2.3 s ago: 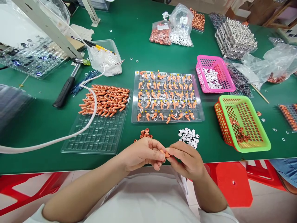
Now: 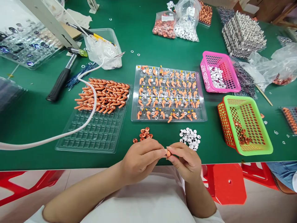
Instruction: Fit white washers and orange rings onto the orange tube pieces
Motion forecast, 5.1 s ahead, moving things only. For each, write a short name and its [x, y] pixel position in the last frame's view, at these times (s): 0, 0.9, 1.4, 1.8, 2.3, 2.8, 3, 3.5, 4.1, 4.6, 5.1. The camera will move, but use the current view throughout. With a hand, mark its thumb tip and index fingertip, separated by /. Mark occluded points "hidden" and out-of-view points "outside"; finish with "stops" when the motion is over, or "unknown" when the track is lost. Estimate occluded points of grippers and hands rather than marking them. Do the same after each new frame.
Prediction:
orange tube piece with cap: [168, 153] [167, 153] [167, 153] [169, 152] [168, 155] [166, 155] [166, 154] [166, 153] [161, 147] [165, 154] [166, 154]
left hand: [160, 154]/[170, 155] [159, 155]/[168, 155] [163, 152]/[165, 153] [167, 151]/[164, 153] [168, 153]/[166, 159] [168, 153]/[166, 158] [169, 153]/[166, 157] [167, 152]/[166, 155] [164, 153]/[164, 149] [164, 157]/[170, 158] [160, 158]/[173, 156]

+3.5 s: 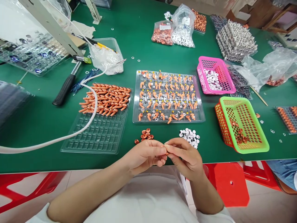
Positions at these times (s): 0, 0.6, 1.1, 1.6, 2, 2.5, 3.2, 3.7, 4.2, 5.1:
orange tube piece with cap: [166, 151] [162, 146] [166, 152] [167, 152] [167, 153] [165, 154] stops
left hand: [168, 150]/[167, 153] [164, 151]/[165, 148] [165, 156]/[170, 156] [162, 157]/[173, 154] [160, 157]/[172, 154] [165, 162]/[168, 151] [167, 155]/[164, 151] [167, 152]/[163, 151] [166, 150]/[163, 151] [164, 149]/[164, 148]
right hand: [172, 154]/[167, 148] [172, 154]/[167, 146] [169, 156]/[168, 150] [167, 154]/[167, 150] [168, 156]/[165, 151] [169, 159]/[167, 152] [168, 160]/[164, 152] [167, 159]/[163, 151] [166, 157]/[164, 150] [165, 155]/[162, 145]

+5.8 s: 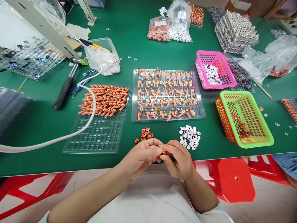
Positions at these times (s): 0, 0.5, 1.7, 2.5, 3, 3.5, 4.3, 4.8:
left hand: [162, 148]/[163, 146] [167, 161]/[166, 144] [166, 165]/[167, 150] [166, 160]/[166, 145] [165, 153]/[164, 147] [167, 157]/[166, 159] [162, 152]/[167, 151] [166, 163]/[166, 140]
right hand: [164, 156]/[160, 148] [165, 155]/[163, 149] [165, 161]/[161, 157] [163, 155]/[161, 151] [166, 155]/[163, 151] [166, 160]/[163, 158] [164, 157]/[160, 143] [166, 155]/[161, 144]

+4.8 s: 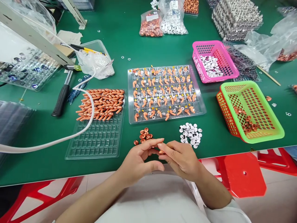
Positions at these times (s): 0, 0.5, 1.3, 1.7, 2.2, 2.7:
orange tube piece with cap: [161, 152] [160, 154] [166, 141] [163, 148] [130, 138] [102, 121]
left hand: [164, 165]/[164, 141] [164, 162]/[165, 147] [164, 148]/[165, 147] [161, 152]/[161, 150] [125, 141]/[129, 138] [102, 124]/[104, 123]
right hand: [165, 156]/[158, 146] [164, 160]/[158, 150] [169, 142]/[161, 140] [168, 150]/[163, 142] [154, 153]/[149, 146] [166, 150]/[159, 141]

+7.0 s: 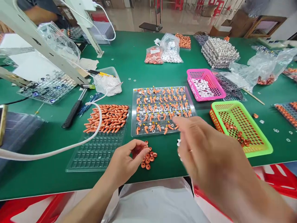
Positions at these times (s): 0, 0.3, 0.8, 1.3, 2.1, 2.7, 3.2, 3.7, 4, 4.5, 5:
orange tube piece with yellow tab: [166, 130] [166, 130] [167, 129] [162, 151] [165, 156] [166, 154] [166, 174] [166, 178] [165, 176] [163, 174] [162, 171]

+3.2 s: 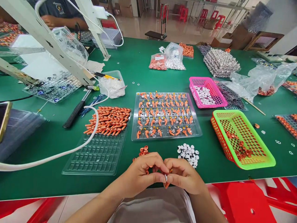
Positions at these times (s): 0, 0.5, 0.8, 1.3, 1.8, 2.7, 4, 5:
orange tube piece with yellow tab: [167, 183] [166, 187] [165, 185] [163, 182] [162, 178] [169, 178] [162, 179] [173, 206]
left hand: [167, 177]/[168, 176] [165, 183]/[162, 185] [162, 176]/[160, 181] [159, 173]/[159, 178] [158, 171]/[158, 177] [146, 150]/[147, 154] [145, 141]/[151, 140] [180, 150]/[178, 153]
right hand: [167, 180]/[167, 180] [165, 185]/[165, 183] [163, 183]/[165, 182] [162, 180]/[163, 181] [161, 177]/[162, 179] [171, 176]/[170, 181] [167, 179]/[166, 183] [178, 207]/[179, 208]

